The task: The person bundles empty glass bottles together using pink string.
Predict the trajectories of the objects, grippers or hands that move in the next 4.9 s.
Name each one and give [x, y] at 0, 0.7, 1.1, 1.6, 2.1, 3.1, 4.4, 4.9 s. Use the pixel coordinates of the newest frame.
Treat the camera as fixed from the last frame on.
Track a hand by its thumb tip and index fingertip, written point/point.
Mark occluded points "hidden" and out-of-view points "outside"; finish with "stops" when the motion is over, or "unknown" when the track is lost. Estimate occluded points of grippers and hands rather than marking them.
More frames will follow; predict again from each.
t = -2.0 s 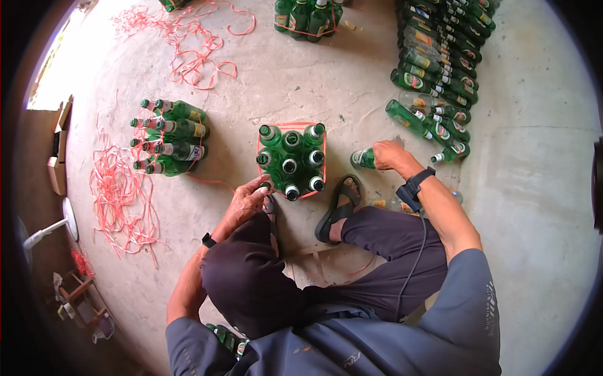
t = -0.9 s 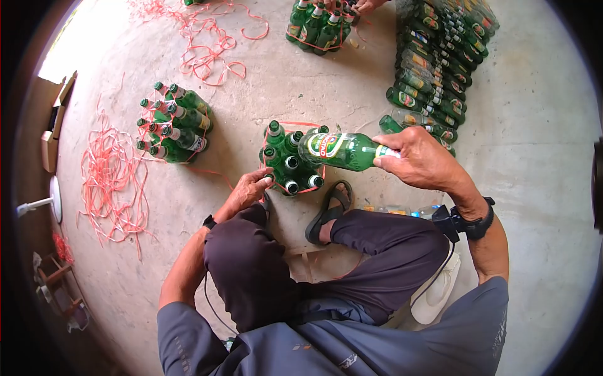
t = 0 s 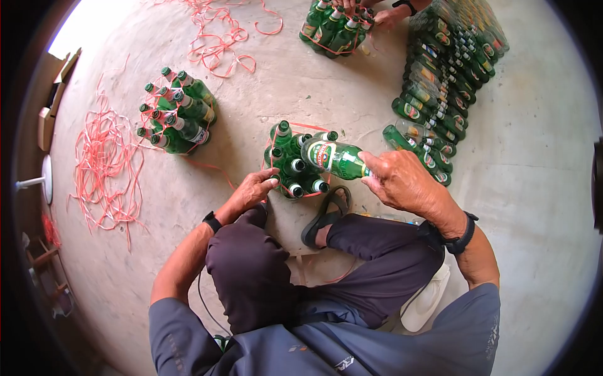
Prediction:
green glass beer bottle: [339, 159] [333, 158] [330, 160] [327, 162] [328, 161] [317, 154] [291, 149] [289, 151]
right hand: [369, 177]/[373, 164] [372, 179]/[355, 160] [367, 187]/[356, 168] [362, 190]/[357, 176] [362, 185]/[359, 174] [355, 160]/[351, 163] [311, 147]/[306, 142] [303, 156]/[308, 152]

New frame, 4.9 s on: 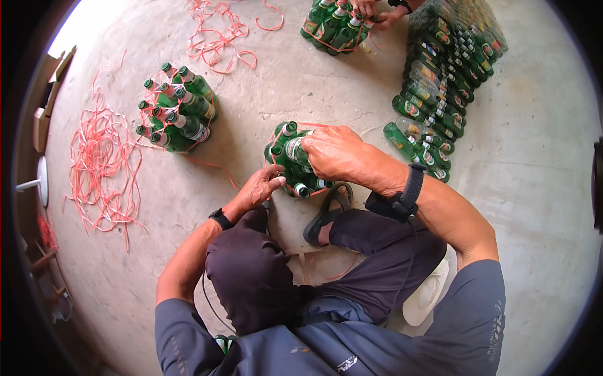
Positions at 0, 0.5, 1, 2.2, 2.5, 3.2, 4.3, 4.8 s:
green glass beer bottle: [300, 150] [297, 148] [298, 151] [311, 146] [324, 142] [339, 179] [327, 173] [331, 164]
right hand: [315, 156]/[319, 152] [311, 162]/[313, 159] [310, 156]/[310, 150] [330, 147]/[331, 145] [348, 143]/[360, 142] [371, 187]/[379, 187] [340, 178]/[352, 175] [348, 156]/[358, 154]

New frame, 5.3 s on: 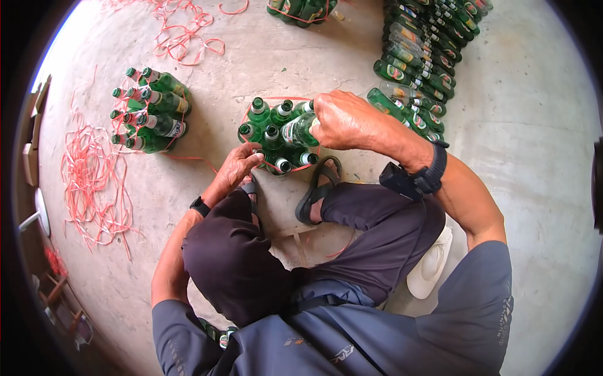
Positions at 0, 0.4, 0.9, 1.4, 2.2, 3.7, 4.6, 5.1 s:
green glass beer bottle: [301, 131] [301, 129] [298, 132] [300, 132] [309, 133] [306, 137] [301, 145] [302, 145]
pink plastic string: [254, 151] [254, 154] [254, 154] [250, 154] [252, 133] [246, 136] [246, 128] [254, 126]
left hand: [260, 155]/[263, 149] [259, 157]/[263, 151] [259, 157]/[261, 152] [258, 160]/[248, 152] [276, 145]/[264, 133] [274, 138]/[260, 133] [264, 130]/[261, 122] [270, 134]/[271, 125]
right hand: [328, 125]/[329, 124] [324, 128]/[330, 126] [317, 134]/[325, 130] [323, 135]/[323, 130] [326, 137]/[324, 133] [330, 144]/[330, 142] [325, 154]/[328, 148] [321, 146]/[330, 141]

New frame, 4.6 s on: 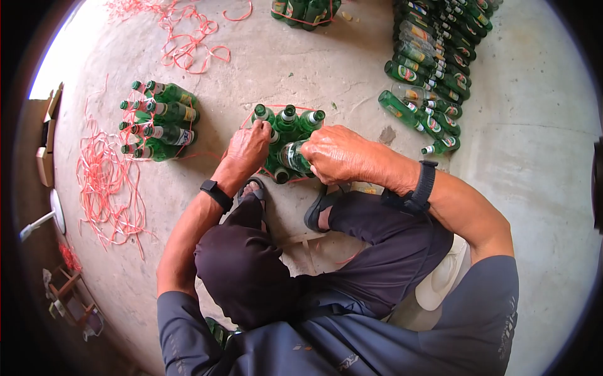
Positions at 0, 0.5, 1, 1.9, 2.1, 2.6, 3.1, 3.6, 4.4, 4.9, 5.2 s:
green glass beer bottle: [296, 157] [297, 157] [292, 160] [296, 162] [300, 161] [277, 169] [271, 165] [265, 162] stops
pink plastic string: [247, 138] [254, 136] [254, 134] [254, 133] [257, 133] [255, 135] [247, 154] [251, 162] stops
left hand: [265, 139]/[262, 132] [271, 143]/[272, 134] [273, 141]/[271, 133] [273, 136]/[268, 130] [275, 138]/[273, 128] [276, 140]/[280, 120] [252, 164]/[251, 148] [254, 165]/[256, 172] [259, 166]/[257, 172] [264, 172]/[252, 175] [264, 174]/[249, 164]
right hand: [320, 166]/[325, 159] [317, 158]/[327, 152] [311, 170]/[318, 164] [321, 174]/[326, 170] [313, 158]/[328, 161] [289, 176]/[294, 173] [287, 178]/[291, 172] [279, 172]/[283, 171] [282, 166]/[288, 162] [274, 167]/[293, 163] [278, 173]/[292, 162]

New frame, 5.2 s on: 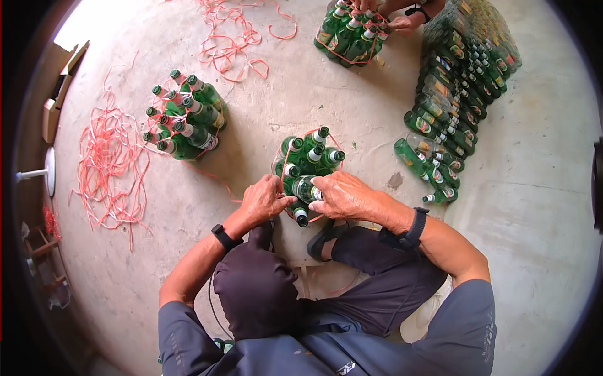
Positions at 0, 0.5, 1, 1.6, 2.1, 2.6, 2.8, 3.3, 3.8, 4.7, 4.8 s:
pink plastic string: [281, 185] [283, 183] [285, 180] [284, 179] [286, 177] [283, 183] [278, 188] [276, 193] [275, 193] [270, 180] [270, 179]
left hand: [292, 200]/[278, 187] [306, 208]/[308, 174] [311, 204]/[312, 177] [307, 202]/[307, 177] [315, 196]/[306, 179] [290, 194]/[290, 184] [281, 198]/[280, 188] [281, 200]/[275, 189] [273, 195]/[274, 201] [270, 181]/[264, 186] [269, 181]/[264, 185]
right hand: [316, 204]/[328, 195] [323, 205]/[318, 186] [331, 150]/[326, 142] [317, 163]/[319, 162] [313, 171]/[324, 177] [312, 193]/[322, 190] [311, 194]/[320, 191] [305, 194]/[312, 192] [311, 188]/[322, 186] [281, 201]/[280, 173] [280, 199]/[280, 171]

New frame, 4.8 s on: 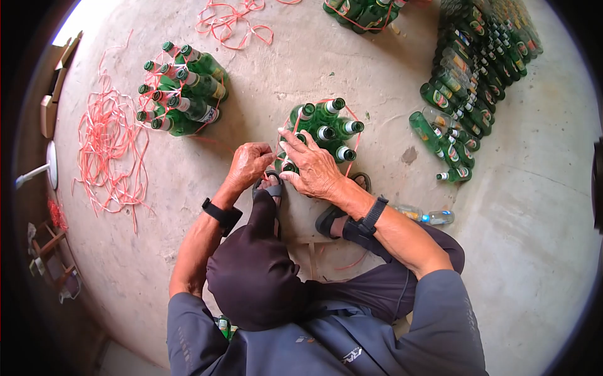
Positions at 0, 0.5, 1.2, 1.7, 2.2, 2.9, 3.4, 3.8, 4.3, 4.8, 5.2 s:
pink plastic string: [275, 153] [274, 165] [283, 156] [285, 158] [287, 155] [284, 150] [281, 148] stops
left hand: [274, 156]/[269, 160] [269, 165]/[265, 171] [278, 154]/[271, 158] [277, 150]/[270, 155] [285, 158]/[273, 158] [281, 155]/[280, 152] [279, 157]/[275, 144] [280, 154]/[273, 145] [278, 153]/[268, 147] stops
right hand: [286, 176]/[286, 145] [284, 174]/[286, 143] [305, 152]/[304, 142] [291, 166]/[286, 162] [292, 161]/[284, 161] [289, 161]/[284, 160] [286, 158]/[284, 162] [287, 161]/[289, 164] [286, 161]/[288, 164] [284, 156]/[287, 161] [276, 149]/[283, 158]

